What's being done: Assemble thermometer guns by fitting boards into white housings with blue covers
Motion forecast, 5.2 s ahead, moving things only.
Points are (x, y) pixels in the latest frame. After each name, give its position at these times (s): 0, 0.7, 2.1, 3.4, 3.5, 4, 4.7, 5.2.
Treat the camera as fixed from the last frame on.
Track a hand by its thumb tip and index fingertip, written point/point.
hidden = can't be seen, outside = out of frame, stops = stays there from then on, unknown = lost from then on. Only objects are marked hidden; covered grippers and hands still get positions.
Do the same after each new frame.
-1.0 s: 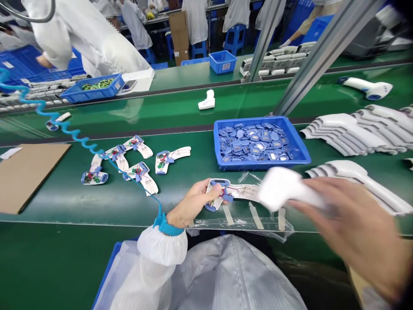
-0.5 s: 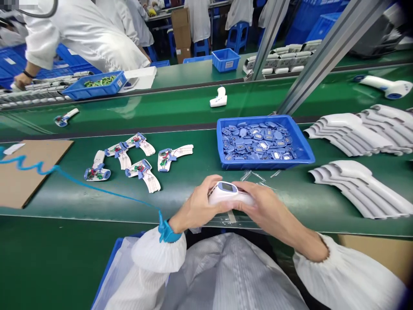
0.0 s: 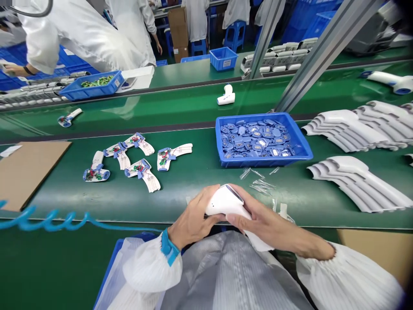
white half-housing with circuit board and display: (236, 198) (236, 203) (212, 197) (185, 195) (183, 193) (184, 178) (205, 166) (211, 163)
white housing shell: (235, 211) (237, 222) (215, 213) (185, 199) (182, 198) (180, 185) (203, 166) (212, 166)
small blue cover: hidden hidden hidden hidden hidden hidden (218, 153) (226, 162)
left hand: (226, 217)/(223, 189) (220, 219)/(221, 190) (201, 208)/(201, 187) (211, 197)/(206, 190) (214, 197)/(209, 190) (185, 191)/(181, 182) (212, 167)/(213, 172) (216, 177)/(217, 169)
right hand: (229, 213)/(222, 186) (228, 212)/(215, 195) (221, 200)/(211, 191) (199, 165)/(208, 185) (200, 161)/(209, 182) (230, 137)/(230, 139) (224, 156)/(217, 153) (227, 164)/(217, 159)

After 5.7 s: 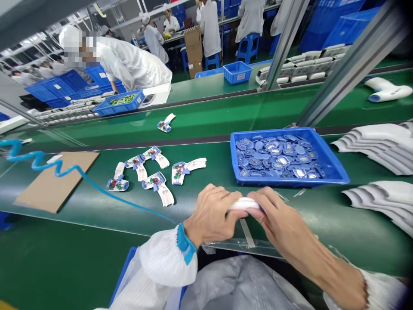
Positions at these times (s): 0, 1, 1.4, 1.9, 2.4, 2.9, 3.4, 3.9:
white half-housing with circuit board and display: (241, 201) (221, 217) (222, 213) (177, 117) (184, 115) stops
white housing shell: (241, 206) (221, 220) (222, 218) (177, 116) (184, 114) stops
small blue cover: (260, 208) hidden hidden hidden (211, 121) stops
white half-housing with circuit board and display: (166, 123) (166, 123) (166, 123) (166, 123) (217, 109) (250, 209) (252, 208) (262, 216)
white housing shell: (399, 195) (399, 195) (399, 195) (399, 195) (399, 195) (399, 195) outside hidden
left hand: (247, 208)/(243, 202) (209, 175)/(214, 195) (238, 213)/(228, 198) (177, 119)/(168, 119) (218, 119)/(214, 120) (243, 202)/(246, 199) (246, 203)/(241, 201) (253, 205)/(253, 207)
right hand: (253, 206)/(248, 204) (222, 223)/(223, 225) (238, 223)/(230, 210) (288, 220)/(283, 205) (295, 197)/(288, 188) (262, 204)/(261, 210) (375, 217)/(392, 211) unknown

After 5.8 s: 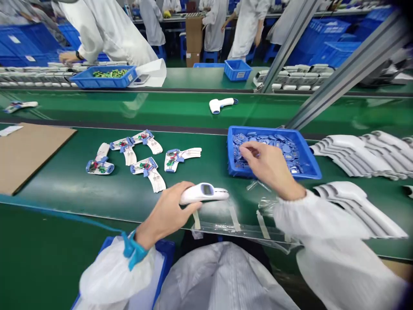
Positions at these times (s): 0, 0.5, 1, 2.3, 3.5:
white half-housing with circuit board and display: (205, 190) (205, 180) (230, 178) (239, 197) (207, 115)
white housing shell: (202, 195) (203, 179) (233, 181) (241, 201) (207, 114)
small blue cover: hidden hidden (246, 172) (259, 213) hidden
left hand: (202, 202)/(197, 194) (211, 179)/(206, 179) (229, 186)/(228, 177) (222, 183)/(214, 194) (141, 98)/(136, 108)
right hand: (238, 151)/(235, 156) (245, 141)/(241, 141) (238, 177)/(232, 171) (235, 201)/(233, 205) (184, 162)/(189, 157)

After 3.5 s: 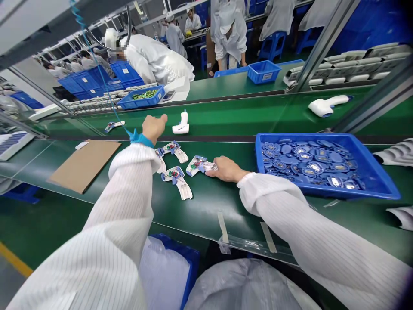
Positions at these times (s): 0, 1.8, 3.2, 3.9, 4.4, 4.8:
white half-housing with circuit board and display: (203, 165) (281, 218) (259, 224) (245, 208) (240, 189) (259, 187)
white housing shell: (404, 215) hidden (260, 231) (253, 212) (243, 188) (264, 193)
left hand: (170, 115)/(166, 124) (265, 204)/(270, 211) (273, 233)/(262, 223) (231, 211)/(232, 204) (240, 195)/(231, 195) (249, 197)/(250, 194)

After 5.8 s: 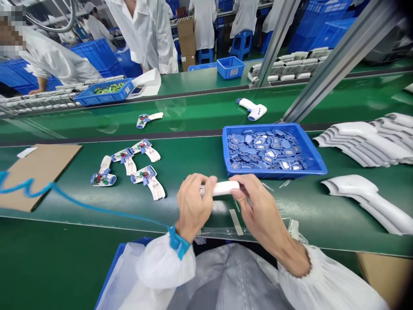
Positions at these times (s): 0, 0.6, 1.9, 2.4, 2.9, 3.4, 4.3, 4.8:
white half-housing with circuit board and display: (221, 186) (207, 203) (335, 114) stops
white housing shell: (221, 189) (206, 207) (335, 113) stops
small blue cover: (227, 188) (227, 208) hidden hidden hidden hidden hidden hidden
white half-housing with circuit board and display: (148, 119) (148, 119) (178, 109) (171, 155) (255, 213) (265, 206) (253, 192) (269, 199)
clear plastic film strips: (273, 208) (273, 208) (279, 198) (282, 196) (285, 193) (285, 193) (277, 192) (279, 193)
left hand: (216, 178)/(212, 185) (186, 172)/(192, 189) (180, 105)/(178, 109) (176, 158)/(167, 158) (225, 203)/(221, 198) (243, 206)/(241, 199) (227, 188)/(224, 186) (236, 196)/(232, 192)
right hand: (232, 188)/(226, 183) (209, 197)/(213, 206) (274, 209)/(271, 198) (249, 200)/(250, 194) unknown

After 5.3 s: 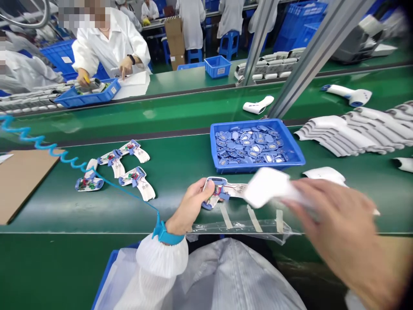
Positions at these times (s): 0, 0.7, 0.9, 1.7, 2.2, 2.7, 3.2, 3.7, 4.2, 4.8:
white half-housing with circuit board and display: (225, 189) (231, 186) (233, 189) (211, 198) (208, 198) (197, 200) (202, 201) (203, 189) (202, 179) (207, 177)
white housing shell: (279, 187) (229, 198) (231, 200) (210, 195) (206, 209) (196, 206) (201, 206) (202, 195) (201, 185) (207, 181)
small blue cover: hidden hidden hidden hidden hidden hidden hidden (230, 145) (211, 177) hidden
left hand: (215, 179)/(223, 185) (223, 201)/(217, 178) (215, 204)/(217, 183) (207, 194)/(199, 184) (194, 209)/(194, 190) (213, 208)/(209, 202) (216, 207)/(210, 196) (194, 201)/(190, 195) (205, 189)/(201, 186) (214, 186)/(211, 175)
right hand: (290, 200)/(294, 189) (226, 204)/(226, 201) (227, 206)/(221, 199) (214, 177)/(205, 199) (213, 213)/(202, 204) (190, 172)/(205, 194) (196, 171)/(207, 194) (231, 145)/(231, 143) (208, 175)/(205, 174) (213, 180)/(202, 172)

